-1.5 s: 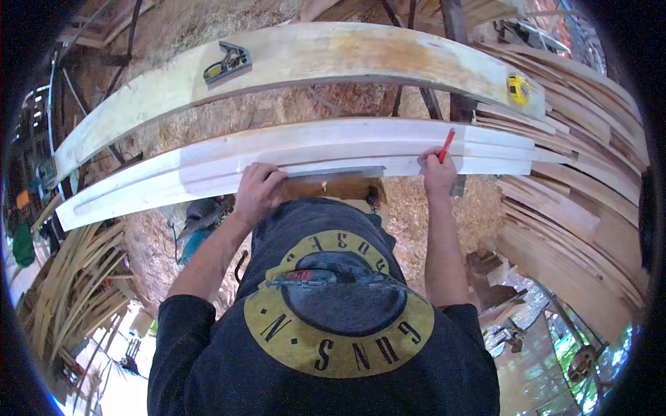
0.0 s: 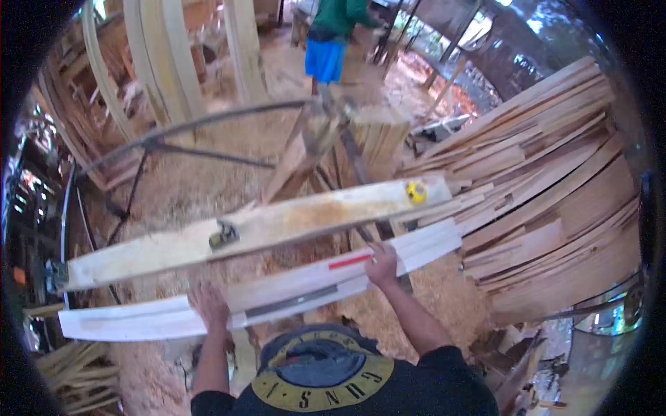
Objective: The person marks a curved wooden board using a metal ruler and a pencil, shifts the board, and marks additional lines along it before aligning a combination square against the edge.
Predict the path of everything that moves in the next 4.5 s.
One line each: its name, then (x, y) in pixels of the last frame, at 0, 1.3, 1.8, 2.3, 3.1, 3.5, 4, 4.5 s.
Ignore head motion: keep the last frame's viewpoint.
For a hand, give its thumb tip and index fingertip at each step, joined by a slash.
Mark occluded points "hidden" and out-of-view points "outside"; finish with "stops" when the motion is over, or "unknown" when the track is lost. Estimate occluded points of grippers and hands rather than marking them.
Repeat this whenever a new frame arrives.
right hand: (369, 257)/(371, 245) (428, 253)/(424, 264) (418, 252)/(419, 258) (427, 253)/(420, 261) (425, 253)/(424, 261) stops

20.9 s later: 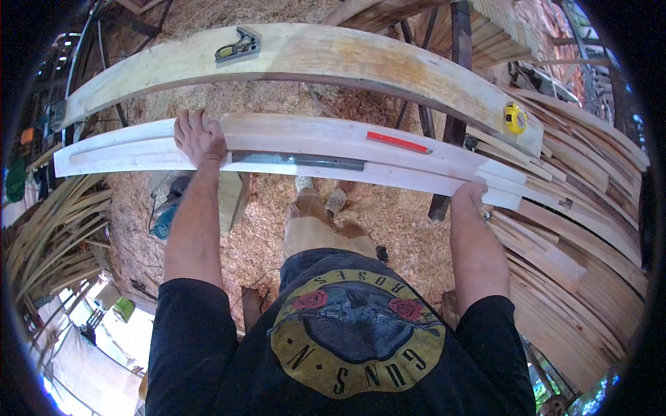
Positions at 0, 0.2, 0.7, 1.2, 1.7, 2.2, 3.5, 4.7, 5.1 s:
metal ruler: (299, 159) (299, 159) (299, 159) (299, 159) (299, 159) (297, 158) (359, 148) (415, 157) (413, 157)
left hand: (211, 121)/(200, 109) (211, 121)/(200, 109) (210, 121)/(200, 110) (210, 122)/(201, 112) (197, 132)/(185, 120) (236, 174)/(229, 158) (304, 132)/(297, 125) (347, 142)/(348, 135) (360, 148)/(356, 143)
right hand: (484, 187)/(469, 197) (484, 187)/(470, 199) (483, 187)/(471, 196) (482, 182)/(474, 190) (480, 184)/(476, 190) (366, 175)/(376, 168) (409, 173)/(413, 158) (452, 170)/(457, 164) (450, 167)/(456, 162)

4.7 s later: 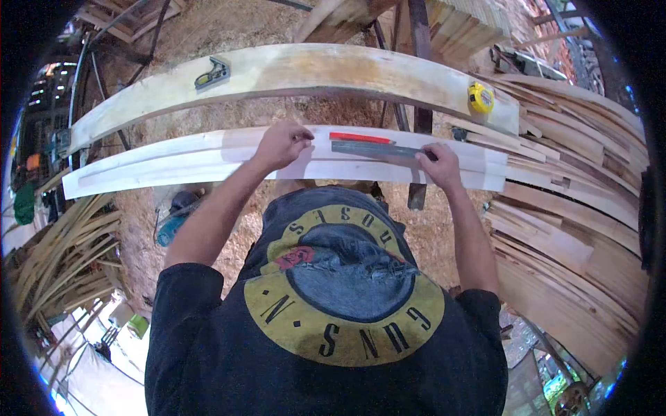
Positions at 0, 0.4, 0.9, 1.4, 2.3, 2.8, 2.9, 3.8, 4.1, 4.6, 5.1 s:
left hand: (309, 144)/(310, 138) (324, 148)/(320, 144) (325, 148)/(319, 144) (325, 147)/(320, 144) (325, 147)/(327, 141) (326, 144)/(331, 127) (330, 146)/(336, 129) (326, 149)/(334, 142) stops

